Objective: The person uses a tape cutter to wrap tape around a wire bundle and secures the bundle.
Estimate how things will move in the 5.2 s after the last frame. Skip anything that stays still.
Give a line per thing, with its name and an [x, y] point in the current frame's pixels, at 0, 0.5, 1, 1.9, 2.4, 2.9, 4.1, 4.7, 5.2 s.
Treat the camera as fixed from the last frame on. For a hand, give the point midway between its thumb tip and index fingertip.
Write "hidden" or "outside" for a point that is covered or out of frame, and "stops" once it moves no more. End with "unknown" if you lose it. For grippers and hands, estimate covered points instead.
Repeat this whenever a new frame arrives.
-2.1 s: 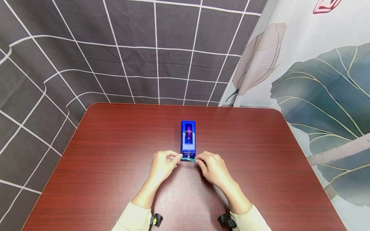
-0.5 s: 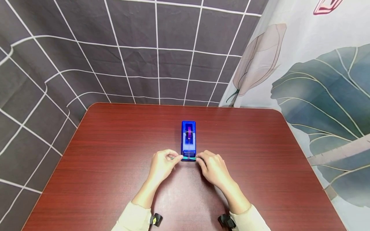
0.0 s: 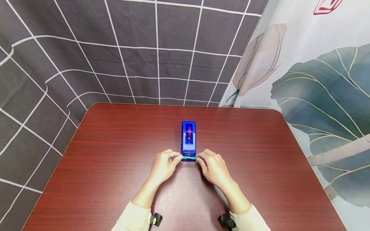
left hand: [184, 157] [184, 157] [184, 156] [190, 149] [190, 149] [191, 149] [185, 149] [190, 164] [189, 162]
right hand: [199, 159] [199, 160] [197, 159] [197, 159] [197, 159] [196, 161] [197, 167] [194, 166] [192, 165]

